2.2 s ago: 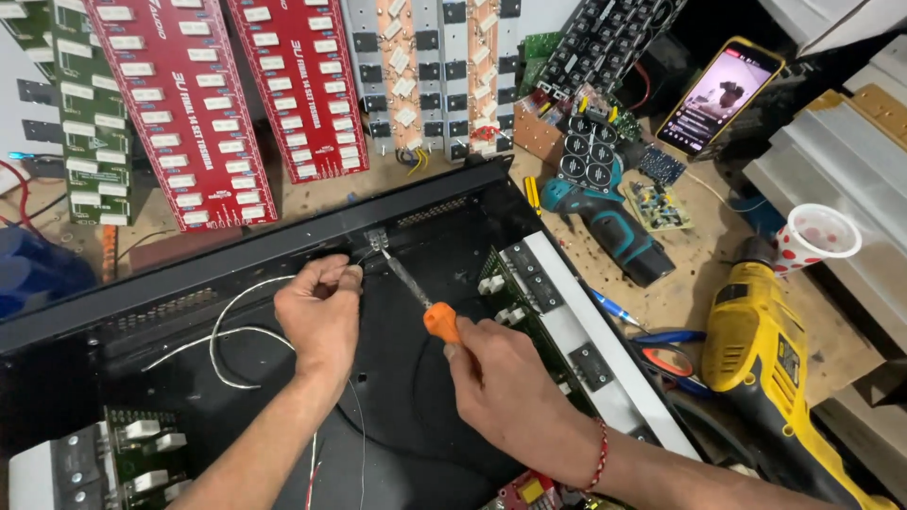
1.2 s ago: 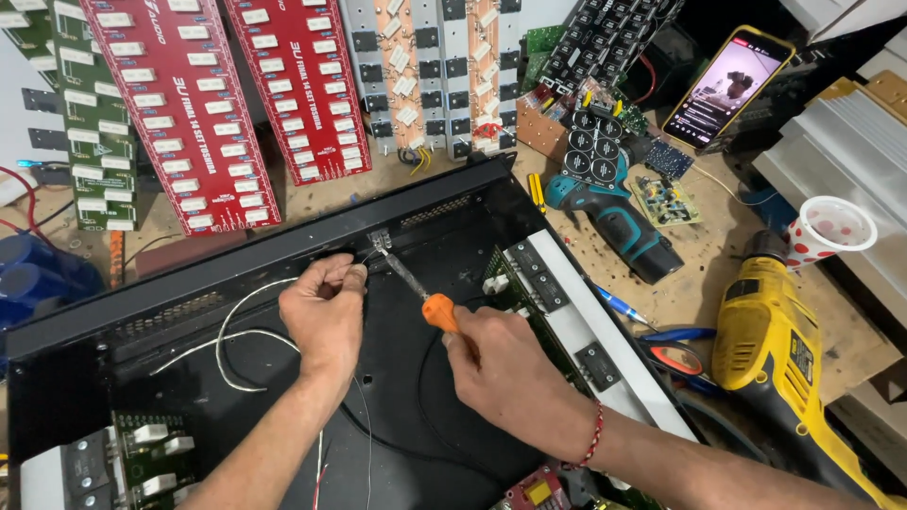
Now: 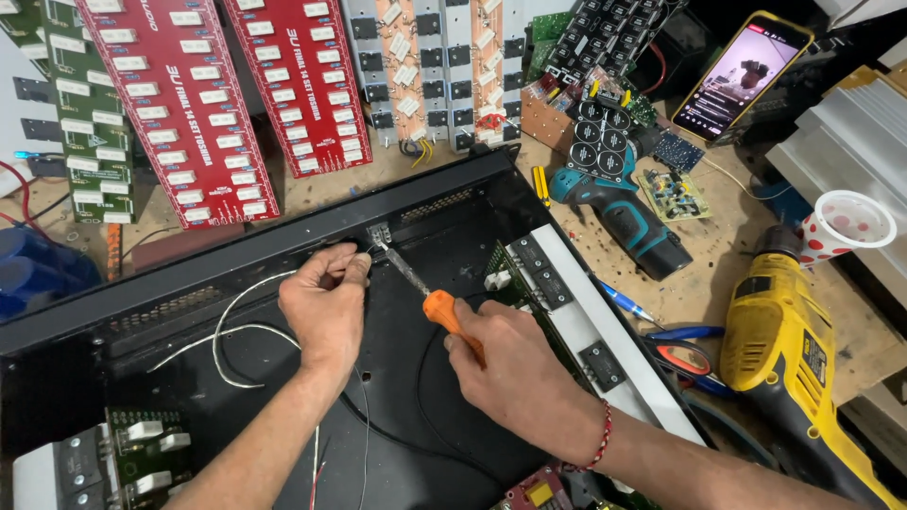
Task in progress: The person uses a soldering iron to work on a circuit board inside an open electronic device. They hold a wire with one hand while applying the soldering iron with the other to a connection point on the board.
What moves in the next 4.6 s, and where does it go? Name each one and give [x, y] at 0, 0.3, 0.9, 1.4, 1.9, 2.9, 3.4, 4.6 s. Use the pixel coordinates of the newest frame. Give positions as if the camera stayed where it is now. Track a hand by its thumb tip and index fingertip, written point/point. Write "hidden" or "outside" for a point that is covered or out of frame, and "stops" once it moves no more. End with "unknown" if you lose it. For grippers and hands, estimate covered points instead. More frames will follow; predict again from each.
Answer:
thin silver solder wire: [366, 401] [367, 422] [368, 401] [365, 402] [363, 400] [360, 399] [361, 394] [372, 393]
right hand: [452, 342]/[449, 320] [451, 342]/[448, 314] [458, 345]/[452, 305] [460, 347]/[455, 303] [459, 345]/[454, 301] [457, 347]/[452, 297] stops

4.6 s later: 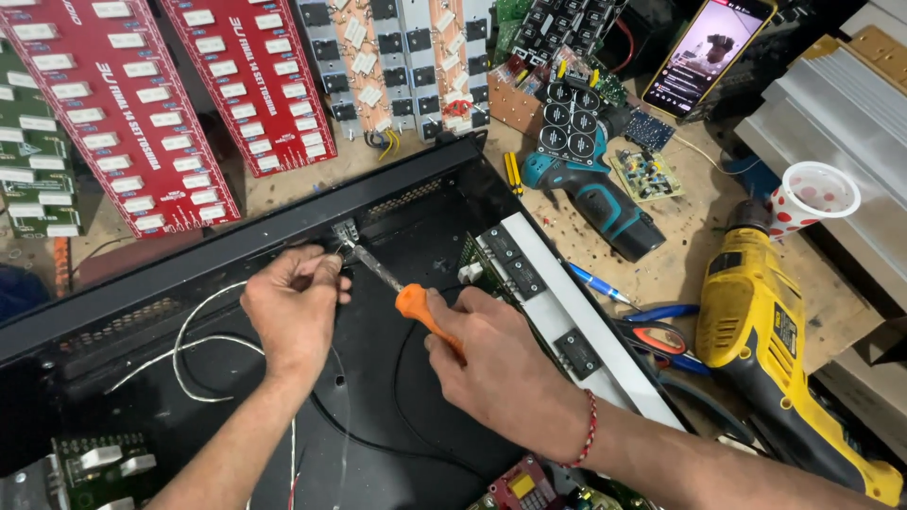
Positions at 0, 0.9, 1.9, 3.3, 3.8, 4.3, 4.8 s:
thin silver solder wire: [347, 397] [372, 394] [365, 392] stops
left hand: [334, 256]/[334, 253] [333, 274]/[342, 256] [328, 272]/[343, 270] [341, 260]/[348, 252] [339, 263]/[349, 260] [336, 264]/[351, 264] [334, 268]/[348, 256]
right hand: [436, 341]/[419, 289] [446, 339]/[442, 296] [439, 337]/[433, 296] stops

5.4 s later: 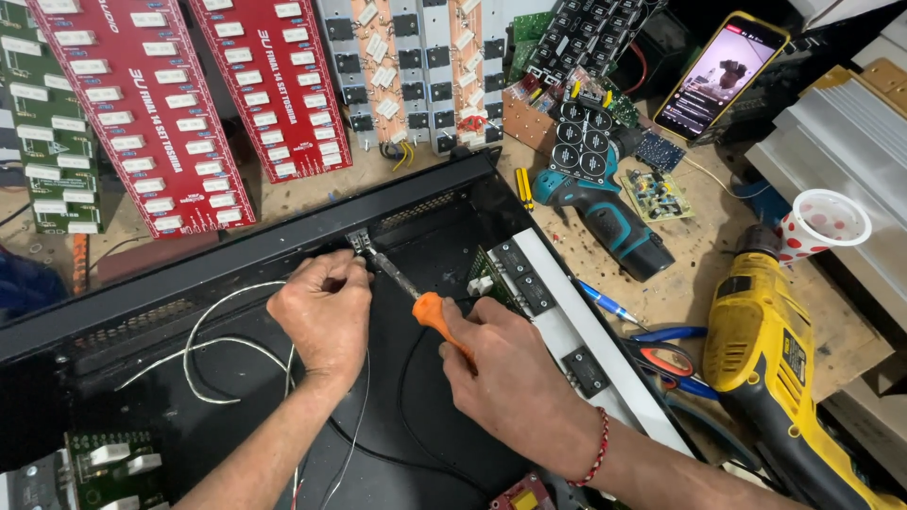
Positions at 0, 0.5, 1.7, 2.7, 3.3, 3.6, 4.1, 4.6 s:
thin silver solder wire: [367, 395] [361, 402] [342, 413] [339, 409] [332, 413] stops
left hand: [351, 270]/[365, 269] [346, 266]/[352, 259] [350, 260]/[343, 261] [349, 259]/[337, 253] stops

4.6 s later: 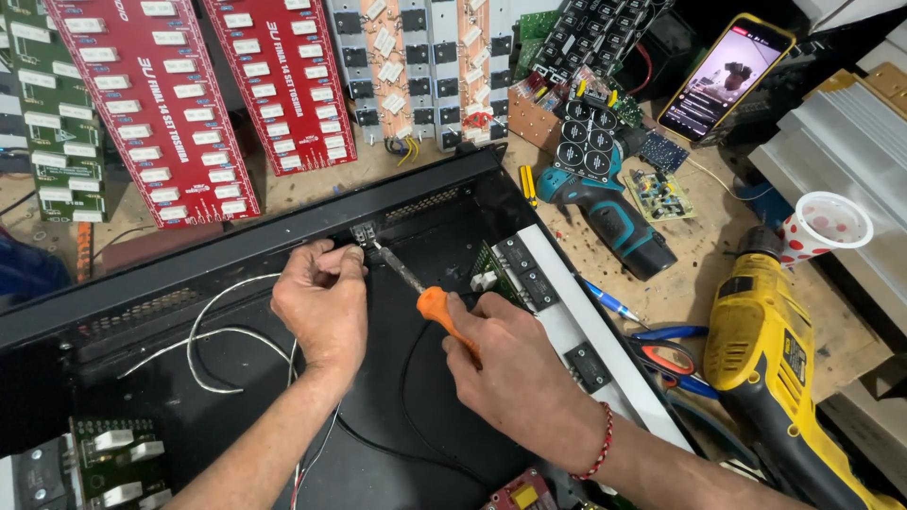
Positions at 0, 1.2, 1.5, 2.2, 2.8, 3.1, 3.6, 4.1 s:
orange-handled soldering iron: [432, 302] [475, 267] [480, 258] [478, 259] [481, 254] [486, 246] [484, 247] [463, 283]
thin silver solder wire: [340, 401] [394, 461] [394, 461] [394, 459] [256, 422] [200, 407] stops
black wire: [363, 439] [363, 439] [363, 439] [363, 439] [363, 439] [363, 439] [337, 477] [329, 455]
left hand: [353, 251]/[339, 243] [329, 296]/[322, 301] [387, 403]/[360, 396] [373, 454]/[346, 447] [230, 431]/[213, 389] [289, 371]/[303, 359] [337, 311]/[338, 295] [315, 274]/[321, 279]
right hand: [453, 337]/[442, 296] [490, 316]/[487, 264] [496, 308]/[495, 255] [496, 305]/[494, 258] [500, 308]/[497, 255] [503, 298]/[500, 248] [498, 296]/[500, 243] [493, 332]/[478, 275]

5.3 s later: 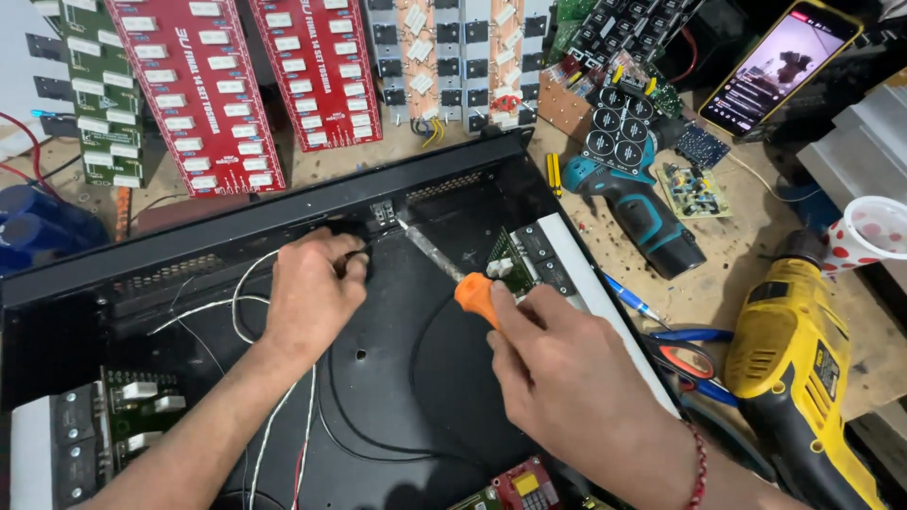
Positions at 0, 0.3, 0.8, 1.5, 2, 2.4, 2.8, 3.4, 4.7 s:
orange-handled soldering iron: [475, 292] [458, 289] [449, 286] [444, 284] [444, 284] [443, 283] [446, 282] [439, 293] [443, 285]
black wire: [337, 439] [325, 439] [360, 375] [346, 384] [341, 397] [340, 394] [341, 387] [335, 396] [388, 370]
left hand: [356, 262]/[365, 254] [351, 254]/[358, 259] [355, 248]/[364, 260] [352, 249]/[361, 263] [356, 254]/[353, 265] [358, 253]/[356, 261] [359, 254]/[355, 261] [370, 248]/[370, 234] [351, 245]/[359, 238]
right hand: [496, 340]/[488, 284] [475, 332]/[472, 283] [469, 325]/[462, 283] [465, 327]/[461, 282] [459, 323]/[458, 278] [460, 322]/[456, 279] [460, 317]/[459, 278] [459, 335]/[455, 294] [471, 330]/[462, 289]

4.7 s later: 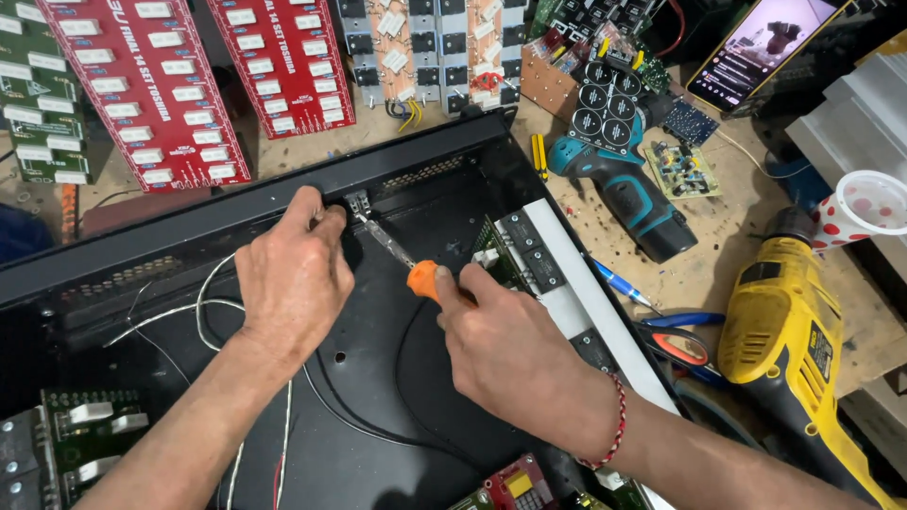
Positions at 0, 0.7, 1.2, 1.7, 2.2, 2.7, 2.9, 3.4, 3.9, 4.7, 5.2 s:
black wire: [333, 411] [324, 431] stops
left hand: [322, 238]/[330, 230] [346, 255]/[349, 227] [331, 247]/[346, 232] [331, 247]/[346, 232] [338, 245]/[350, 227] [340, 249]/[360, 243] [345, 247]/[360, 251] [339, 246]/[352, 234] [330, 243]/[346, 256] [339, 253]/[347, 237] [338, 254]/[347, 242]
right hand: [455, 324]/[444, 281] [453, 333]/[439, 281] [464, 336]/[439, 281] [445, 326]/[443, 291] [447, 330]/[446, 303] [467, 339]/[444, 279] [456, 329]/[444, 291] [454, 325]/[444, 276] [459, 330]/[441, 283] [464, 339]/[429, 281] [465, 335]/[432, 278]

